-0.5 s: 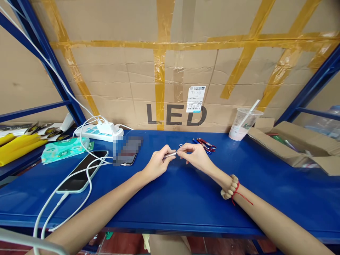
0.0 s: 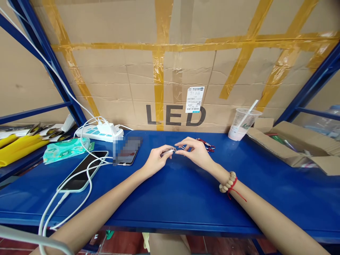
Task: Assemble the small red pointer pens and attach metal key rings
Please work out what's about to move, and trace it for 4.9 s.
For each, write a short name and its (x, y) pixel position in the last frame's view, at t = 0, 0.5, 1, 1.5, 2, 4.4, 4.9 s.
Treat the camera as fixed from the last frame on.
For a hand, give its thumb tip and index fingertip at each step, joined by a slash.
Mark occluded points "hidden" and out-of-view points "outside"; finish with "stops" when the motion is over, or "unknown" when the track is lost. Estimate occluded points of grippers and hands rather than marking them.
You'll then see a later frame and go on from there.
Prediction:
small metal pointer pen: (170, 151) (170, 158) (170, 153) (168, 148) hidden (185, 160) (188, 167)
small silver pen end cap: (175, 150) (175, 159) (176, 152) (234, 214) hidden hidden hidden
left hand: (173, 152)/(176, 151) (173, 159)/(170, 161) (173, 155)/(177, 155) (170, 151)/(173, 149) (234, 201)/(234, 193) (190, 163)/(188, 162) (198, 169)/(200, 165)
right hand: (176, 152)/(175, 146) (175, 157)/(177, 159) (176, 152)/(177, 154) (183, 142)/(181, 147) (219, 125)/(205, 126) unknown

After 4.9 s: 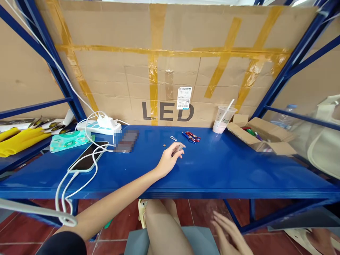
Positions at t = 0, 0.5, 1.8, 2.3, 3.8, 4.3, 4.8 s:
small metal pointer pen: (177, 149) (170, 138) (156, 134) (162, 139) (165, 140) stops
left hand: (184, 150)/(186, 147) (176, 140)/(177, 139) (161, 134)/(160, 132) (169, 140)/(168, 138) (168, 140)/(167, 143) (167, 141)/(170, 142) (168, 141)/(172, 142)
right hand: (213, 213)/(213, 211) (178, 126)/(174, 124) (164, 147)/(163, 148) (168, 138)/(167, 139) (170, 139)/(170, 139) (168, 140)/(170, 143) (172, 141)/(171, 141)

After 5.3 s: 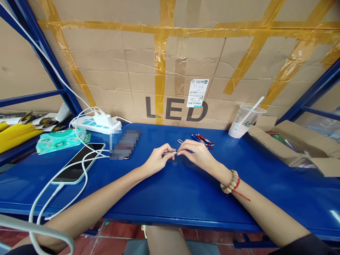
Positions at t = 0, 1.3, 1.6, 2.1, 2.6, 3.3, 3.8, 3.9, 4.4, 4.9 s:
left hand: (174, 153)/(172, 156) (174, 153)/(174, 153) (175, 151)/(179, 150) (172, 154)/(176, 155) (172, 148)/(177, 150) (175, 152)/(179, 151) (175, 158)/(174, 161) (174, 159)/(173, 162) (174, 152)/(178, 153) (176, 155)/(177, 159)
right hand: (178, 152)/(178, 155) (175, 152)/(177, 154) (176, 150)/(177, 153) (174, 153)/(178, 161) (176, 148)/(178, 150) (178, 152)/(180, 151) (177, 157)/(181, 163) (175, 157)/(181, 165) (176, 151)/(180, 156) (178, 155)/(182, 156)

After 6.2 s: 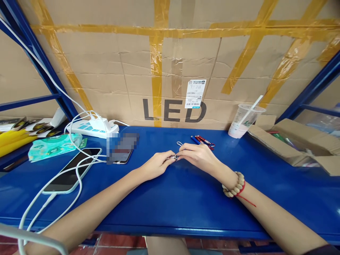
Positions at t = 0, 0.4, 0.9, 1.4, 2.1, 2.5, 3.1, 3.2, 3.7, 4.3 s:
left hand: (175, 158)/(177, 161) (174, 160)/(174, 166) (173, 156)/(177, 155) (176, 157)/(178, 160) (174, 154)/(178, 153) (176, 157)/(179, 159) (177, 157)/(174, 160) (177, 158)/(172, 161) (175, 158)/(175, 160) (174, 152)/(177, 153)
right hand: (179, 155)/(178, 156) (178, 156)/(179, 159) (174, 158)/(177, 160) (178, 157)/(183, 165) (176, 154)/(180, 157) (180, 155)/(180, 157) (178, 155)/(181, 156) (179, 156)/(181, 158) (175, 155)/(181, 167) (178, 153)/(177, 150)

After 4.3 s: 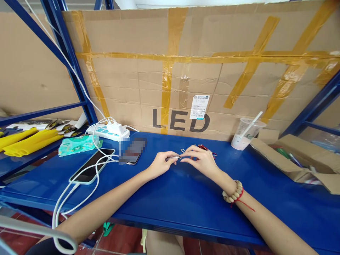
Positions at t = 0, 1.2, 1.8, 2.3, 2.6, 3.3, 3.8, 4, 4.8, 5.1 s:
small metal pointer pen: (174, 157) (174, 161) (178, 163) (178, 163) (179, 160) (179, 167) (176, 164) (175, 164) (176, 161) (176, 161)
small silver pen end cap: (180, 157) (181, 161) (182, 162) (181, 161) (181, 159) (181, 168) (179, 164) (180, 164) (181, 160) (180, 160)
left hand: (178, 158)/(181, 159) (179, 163)/(177, 164) (179, 164)/(178, 169) (177, 164)/(177, 166) (179, 161)/(181, 162) (179, 166)/(179, 172) (177, 165)/(181, 167) (178, 166)/(183, 163) (179, 162)/(179, 162) (178, 161)/(179, 164)
right hand: (182, 158)/(181, 156) (179, 162)/(180, 162) (182, 161)/(183, 164) (179, 160)/(185, 171) (178, 156)/(183, 168) (181, 165)/(182, 167) (177, 165)/(178, 166) (178, 165)/(179, 166) (182, 160)/(182, 161) (182, 160)/(182, 164)

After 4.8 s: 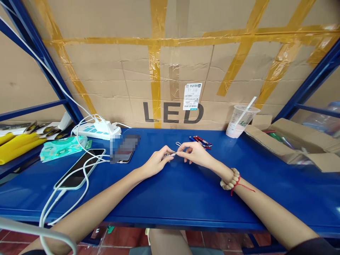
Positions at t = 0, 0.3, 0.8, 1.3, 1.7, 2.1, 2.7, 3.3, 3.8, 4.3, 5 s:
small metal pointer pen: (170, 155) (170, 155) (172, 158) (171, 152) (171, 155) (171, 156) (175, 164) (177, 157) (174, 164) (163, 159) (166, 165)
small silver pen end cap: (175, 154) (174, 154) (173, 158) (173, 151) (175, 156) (174, 156) (177, 164) (180, 157) (176, 163) (168, 157) (171, 164)
left hand: (173, 156)/(174, 156) (172, 155)/(173, 158) (171, 160)/(171, 163) (170, 153)/(175, 154) (172, 156)/(175, 160) (172, 157)/(173, 161) (175, 164)/(177, 165) (177, 157)/(180, 163) (171, 165)/(178, 168) (165, 159)/(171, 162) (168, 166)/(170, 169)
right hand: (175, 153)/(177, 154) (176, 153)/(176, 157) (169, 157)/(178, 166) (172, 149)/(176, 158) (177, 154)/(177, 155) (176, 152)/(179, 155) (175, 162)/(181, 172) (182, 157)/(186, 163) (173, 162)/(180, 174) (172, 159)/(172, 153) (172, 160)/(174, 164)

